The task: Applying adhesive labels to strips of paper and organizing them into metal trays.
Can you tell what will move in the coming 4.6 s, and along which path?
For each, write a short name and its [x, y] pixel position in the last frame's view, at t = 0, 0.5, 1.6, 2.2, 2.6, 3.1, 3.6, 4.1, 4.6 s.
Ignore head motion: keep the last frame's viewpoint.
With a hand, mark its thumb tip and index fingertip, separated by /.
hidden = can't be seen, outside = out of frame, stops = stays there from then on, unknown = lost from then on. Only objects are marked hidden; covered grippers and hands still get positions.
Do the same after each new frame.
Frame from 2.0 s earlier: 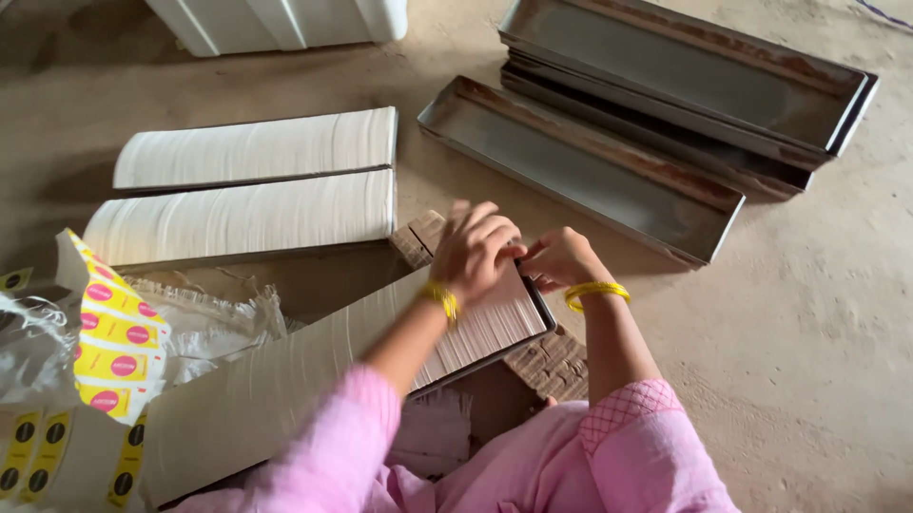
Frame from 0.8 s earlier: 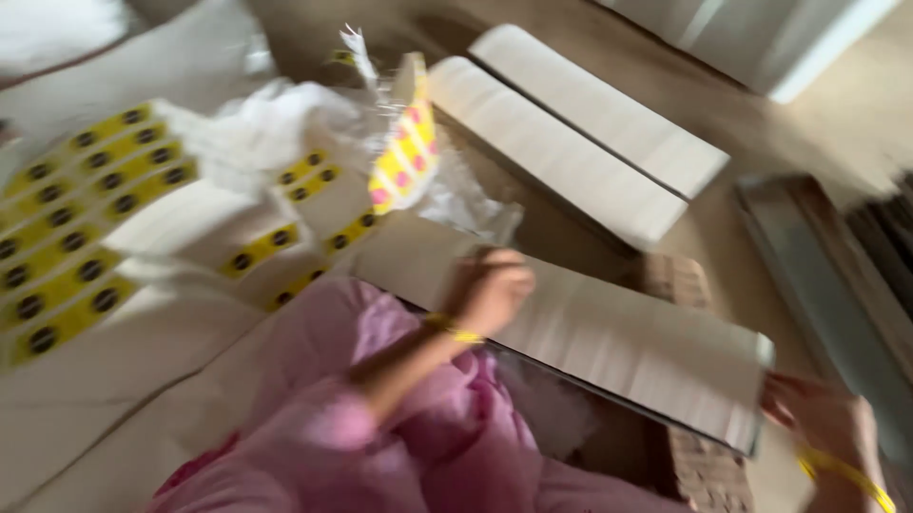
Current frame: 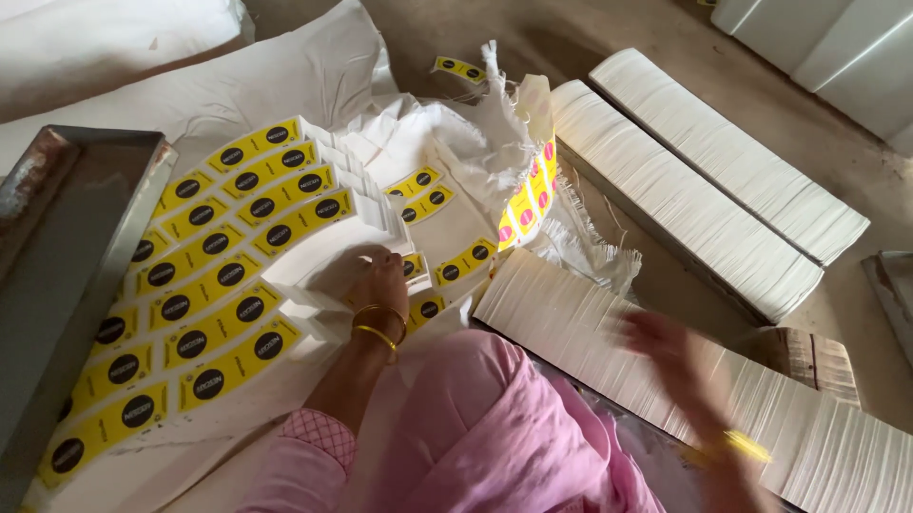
small stack of yellow printed paper blanks: [399, 271] [411, 271] [406, 267] [509, 352] [470, 413] [463, 404] [449, 393] [454, 405] [451, 412]
left hand: [400, 281]/[396, 266] [396, 274]/[396, 270] [368, 253]/[374, 189] [473, 336]/[483, 266] [452, 409]/[457, 385] [415, 412]/[422, 355] [433, 401]/[434, 382] [415, 381]/[444, 352] [421, 407]/[432, 389]
right hand: [634, 331]/[622, 316] [410, 265]/[406, 275] [405, 277]/[411, 282] [520, 360]/[521, 343] [473, 430]/[484, 392] [491, 424]/[490, 396] [471, 422]/[479, 391] [474, 424]/[479, 398] [474, 433]/[473, 413]

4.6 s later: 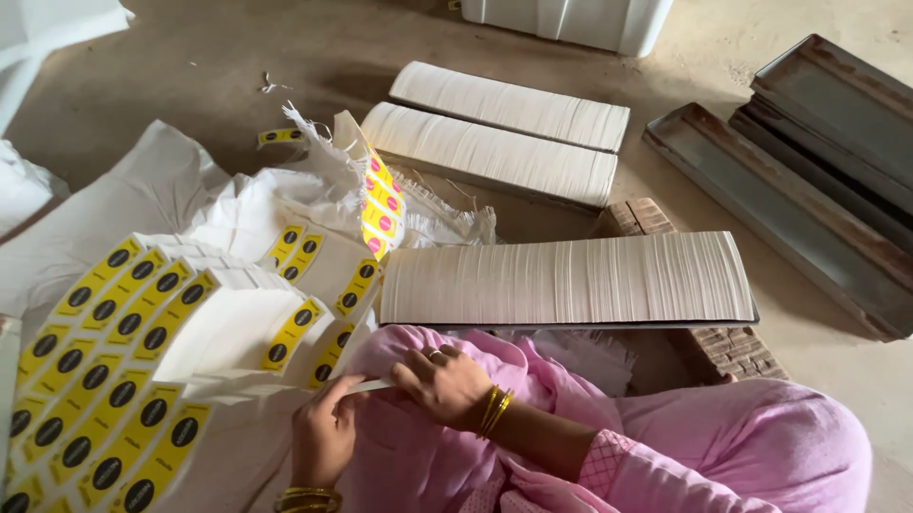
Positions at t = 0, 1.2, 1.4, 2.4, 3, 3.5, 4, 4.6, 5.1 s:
small stack of yellow printed paper blanks: [385, 383] [734, 270] [725, 268] [709, 277] [721, 285] [716, 278] [713, 276] [711, 280] hidden
left hand: [357, 391]/[360, 372] [739, 255]/[696, 193] [744, 254]/[691, 191] [715, 262]/[676, 197] [720, 258]/[678, 196] [720, 257]/[680, 197] [709, 264]/[679, 194] [715, 267]/[681, 202] [742, 310]/[731, 305]
right hand: [407, 386]/[399, 371] [752, 260]/[755, 253] [743, 262]/[742, 258] [714, 303]/[721, 286] [718, 248]/[726, 251] [712, 248]/[722, 252] [711, 242]/[719, 247] [709, 271]/[730, 282] [707, 363]/[750, 302]

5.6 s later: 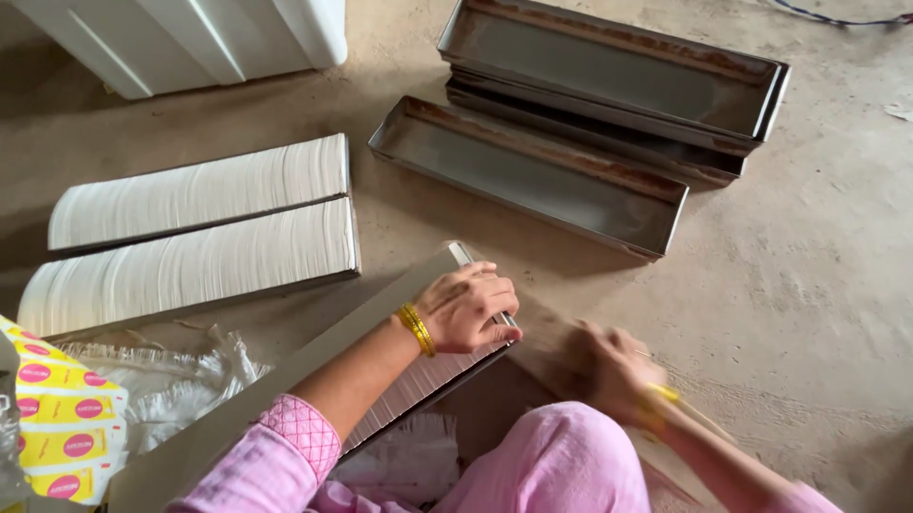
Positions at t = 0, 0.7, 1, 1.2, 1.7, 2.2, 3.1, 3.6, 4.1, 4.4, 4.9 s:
metal tray filled with white paper blanks: [302, 392] [295, 419] [295, 419] [295, 419] [295, 419] [295, 419] [295, 419] [295, 419] [331, 386] [322, 384] [268, 391]
grooved wooden plank: [606, 388] [701, 428] stops
rubber-banded bundle of red and white paper blanks: hidden hidden hidden hidden hidden [335, 387] [474, 254] [536, 423] [537, 408] stops
left hand: [522, 337]/[503, 315] [457, 342]/[433, 295] [357, 425]/[355, 402] [428, 432]/[424, 428] outside/[423, 487] [353, 424]/[306, 381] [482, 288]/[480, 249] [519, 426]/[527, 390] [149, 442]/[130, 455] [158, 441]/[131, 459] [126, 435]/[78, 438]

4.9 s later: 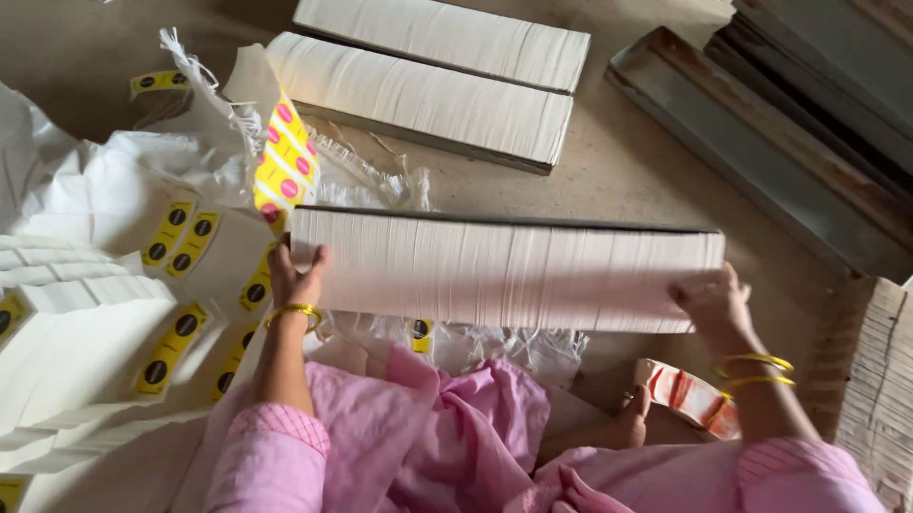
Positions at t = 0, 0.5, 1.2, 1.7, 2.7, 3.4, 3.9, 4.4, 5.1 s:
metal tray filled with white paper blanks: [506, 271] [499, 307] [519, 312] stops
left hand: [323, 249]/[285, 233] [325, 299]/[290, 286] [620, 292]/[601, 249] [703, 303]/[677, 253] [721, 307]/[708, 252] [688, 297]/[681, 224] [333, 290]/[318, 287] [236, 324]/[218, 310] [220, 332]/[218, 329]
right hand: [698, 280]/[709, 261] [685, 292]/[687, 299] [687, 305]/[686, 304] [694, 295]/[696, 303] [697, 303]/[695, 304] [684, 314]/[684, 305] [710, 263]/[706, 263] unknown

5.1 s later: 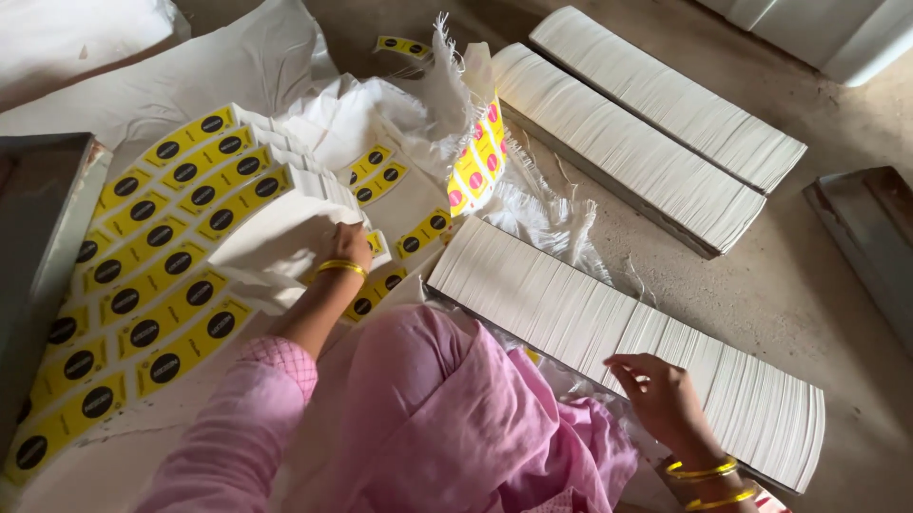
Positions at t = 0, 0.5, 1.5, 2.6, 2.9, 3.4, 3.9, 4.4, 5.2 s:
small stack of yellow printed paper blanks: [359, 254] [367, 236] [452, 292] [474, 385] [742, 399] [853, 450] [837, 435] [837, 442] [807, 434]
left hand: [359, 239]/[357, 236] [378, 245]/[381, 242] [380, 280]/[357, 217] [445, 369]/[454, 357] [672, 354]/[685, 328] [858, 428]/[852, 342] [853, 425]/[838, 329] [839, 426]/[828, 330] [825, 410]/[822, 324]
right hand: [612, 368]/[606, 360] [373, 247]/[373, 231] [479, 291]/[476, 281] [500, 404]/[497, 384] [755, 422]/[763, 391] [866, 434]/[872, 436] [853, 423]/[858, 426] [852, 446]/[852, 437] [824, 454]/[825, 439]

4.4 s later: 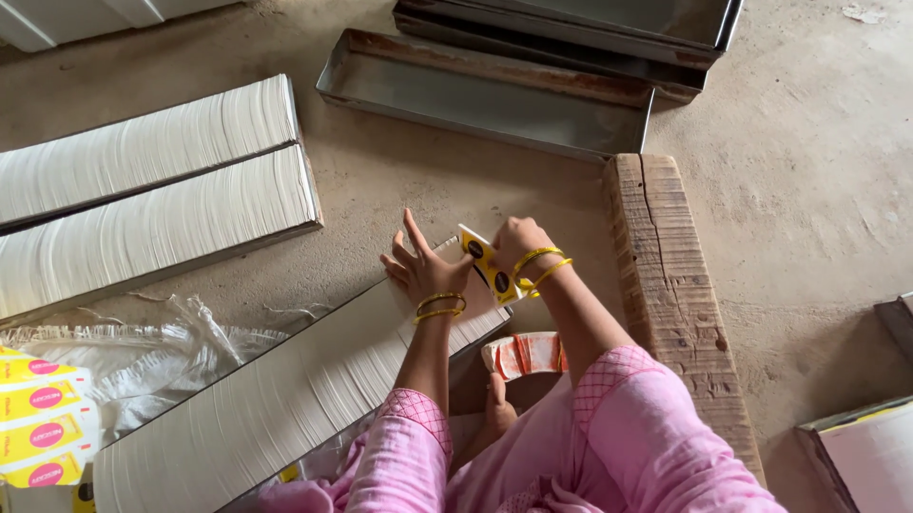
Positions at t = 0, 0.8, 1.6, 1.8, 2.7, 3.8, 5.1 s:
rubber-banded bundle of red and white paper blanks: [525, 353] [525, 353] [525, 353] [525, 353] [525, 353] [460, 159] [534, 361]
left hand: [478, 255]/[405, 211] [465, 253]/[397, 212] [469, 253]/[400, 212] [466, 252]/[394, 211] [461, 254]/[390, 213] [480, 204]/[468, 165] [493, 264]/[441, 217]
right hand: [495, 257]/[493, 249] [498, 272]/[493, 259] [462, 242]/[470, 237] [472, 257]/[481, 257] [492, 273]/[497, 268] [602, 112]/[589, 115] [489, 259]/[495, 260]

